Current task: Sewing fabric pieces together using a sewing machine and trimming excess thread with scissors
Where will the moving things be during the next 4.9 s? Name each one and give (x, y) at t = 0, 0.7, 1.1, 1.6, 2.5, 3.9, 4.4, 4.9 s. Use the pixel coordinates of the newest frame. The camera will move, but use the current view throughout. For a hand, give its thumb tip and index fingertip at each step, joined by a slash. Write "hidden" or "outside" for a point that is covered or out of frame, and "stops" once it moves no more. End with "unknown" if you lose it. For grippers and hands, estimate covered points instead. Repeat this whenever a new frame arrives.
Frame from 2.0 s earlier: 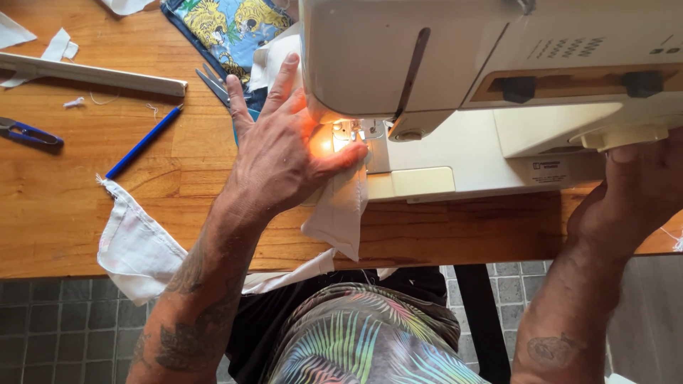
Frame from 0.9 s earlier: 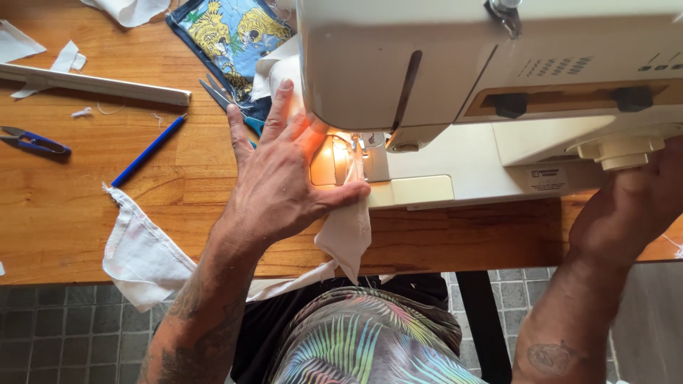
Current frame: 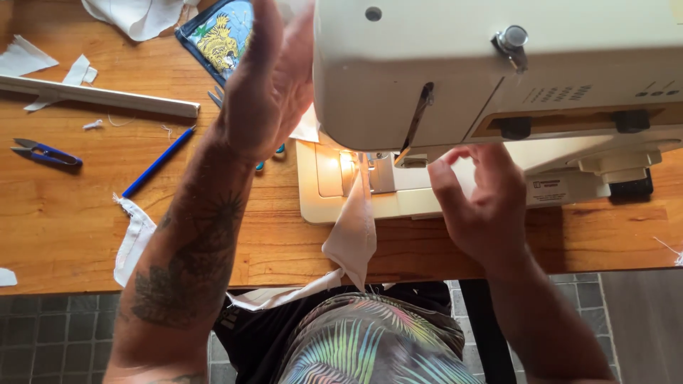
chain of sewn white fabric triangles: (352, 233) (339, 221) (324, 219) (314, 169) (320, 218) (311, 231) (305, 228) (296, 226)
blue thread snips: (48, 155) (48, 155) (48, 155) (48, 155) (49, 153) (327, 192) (318, 189) (321, 225)
left hand: (262, 7)/outside (345, 161)/(345, 145) (321, 160)/(318, 159) (341, 155)/(335, 151) (335, 162)/(325, 157) (301, 166)/(296, 169) (294, 164)/(291, 168) (284, 158)/(289, 164)
right hand: (442, 166)/(448, 156) (418, 161)/(461, 178) (348, 239)/(342, 232) (195, 136)/(202, 133) (73, 178)/(72, 173) (330, 201)/(339, 176) (319, 199)/(328, 172) (323, 232)/(334, 205)

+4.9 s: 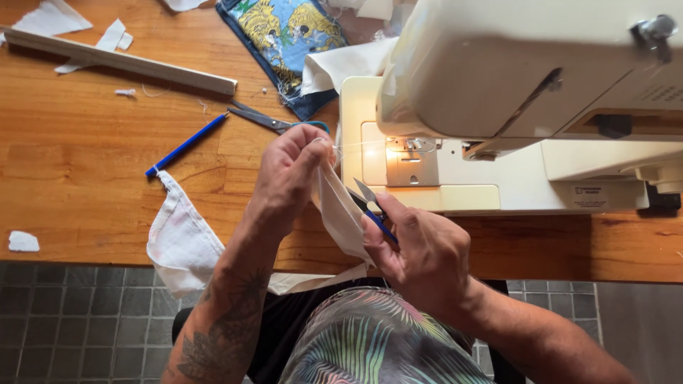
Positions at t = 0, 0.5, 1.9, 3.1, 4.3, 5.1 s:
chain of sewn white fabric triangles: (339, 213) (345, 226) (251, 180) (218, 150) stops
blue thread snips: (374, 213) (387, 218) (491, 183) (510, 179) stops
small bobbin of white thread: hidden hidden hidden (412, 167) hidden (417, 228)
metal bobbin cover slide plate: (412, 172) (412, 172) (412, 172) (416, 192) stops
left hand: (327, 144)/(330, 150) (339, 166)/(338, 170) (238, 105)/(225, 101) (416, 201)/(400, 165) (407, 168)/(400, 162) (413, 235)/(411, 215)
right hand: (367, 221)/(380, 195) (381, 226)/(394, 202) (475, 179)/(493, 169) (437, 178)/(438, 193) (451, 189)/(454, 198) (419, 246)/(410, 199)

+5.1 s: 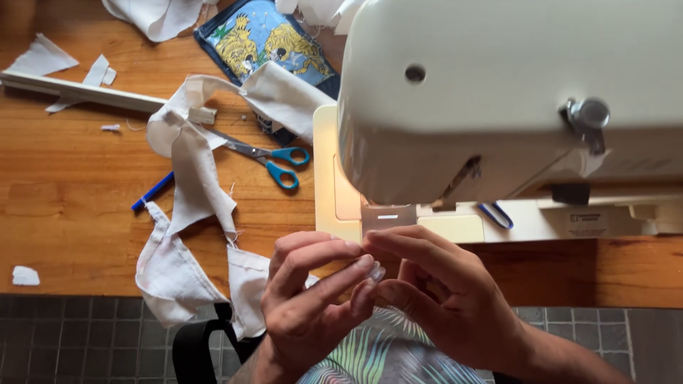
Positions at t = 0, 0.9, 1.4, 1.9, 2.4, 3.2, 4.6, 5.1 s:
small bobbin of white thread: (376, 273) (374, 343) (388, 325) (375, 337) (366, 329) (355, 337) (402, 255) (383, 198)
left hand: (370, 282)/(369, 259) (353, 360)/(358, 350) (334, 355)/(334, 352) (367, 352)/(366, 341) (364, 336)/(362, 331) (359, 343)/(348, 336) (391, 295)/(400, 297) (360, 215)/(359, 208)
right hand: (380, 289)/(371, 239) (382, 343)/(378, 325) (390, 340)/(390, 317) (388, 336)/(378, 319) (375, 330)/(378, 331) (421, 313)/(425, 321) (401, 270)/(405, 252) (388, 205)/(388, 199)

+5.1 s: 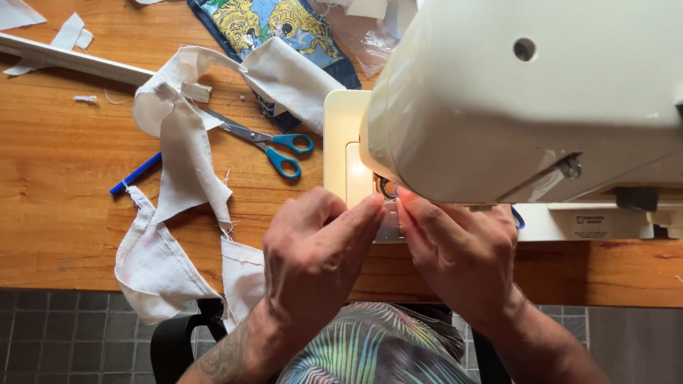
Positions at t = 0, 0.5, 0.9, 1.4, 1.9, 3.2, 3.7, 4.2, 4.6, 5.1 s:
metal bobbin cover slide plate: (388, 223) (388, 223) (388, 223) (388, 223) (385, 206) (402, 200) stops
left hand: (379, 209)/(377, 202) (375, 206)/(370, 209) (368, 197)/(362, 204) (343, 163)/(336, 173) (344, 153)/(330, 166) (392, 167)/(371, 173) (396, 161)/(366, 182) (390, 164)/(365, 162) (353, 179)/(344, 178) (308, 166)/(296, 166)
right hand: (402, 199)/(403, 194) (414, 215)/(401, 198) (419, 227)/(424, 244) (402, 229)/(407, 221) (398, 209)/(403, 214) (405, 171)/(419, 164) (430, 170)/(477, 188) (410, 168)/(410, 142) (414, 167)/(410, 139) (421, 202)/(434, 209)

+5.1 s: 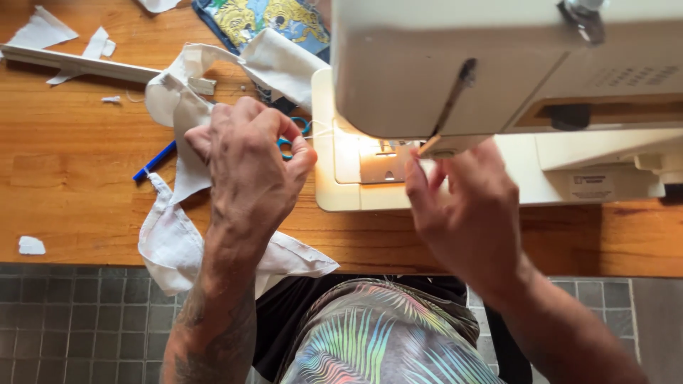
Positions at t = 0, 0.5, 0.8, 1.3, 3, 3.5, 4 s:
chain of sewn white fabric triangles: (190, 149) (190, 149) (190, 149) (94, 153) outside outside (163, 138)
left hand: (302, 143)/(291, 143) (224, 152)/(217, 159) (214, 150)/(167, 130) (40, 113)/(37, 112) unknown
right hand: (406, 166)/(419, 173) (353, 213)/(352, 203) (279, 260)/(280, 224) (278, 252)/(278, 253) (227, 202)/(225, 198) (252, 112)/(239, 100) (402, 174)/(394, 148)

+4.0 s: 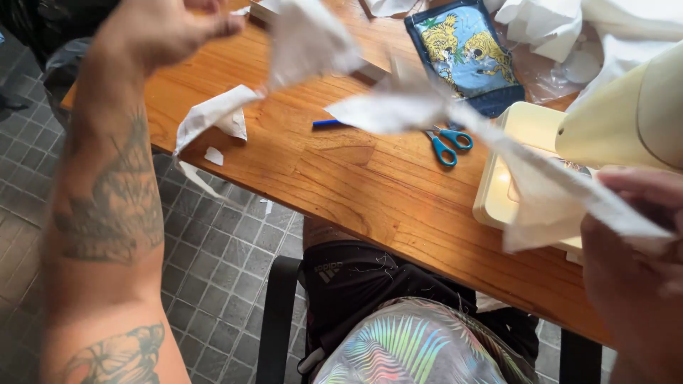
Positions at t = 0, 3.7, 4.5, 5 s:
chain of sewn white fabric triangles: (379, 107) (211, 75) (283, 63) (311, 51)
left hand: (245, 25)/(228, 17) outside (286, 106)/(273, 67) (484, 158)/(492, 140)
right hand: (602, 204)/(608, 178) outside (456, 267)/(442, 243) (605, 257)/(600, 242)

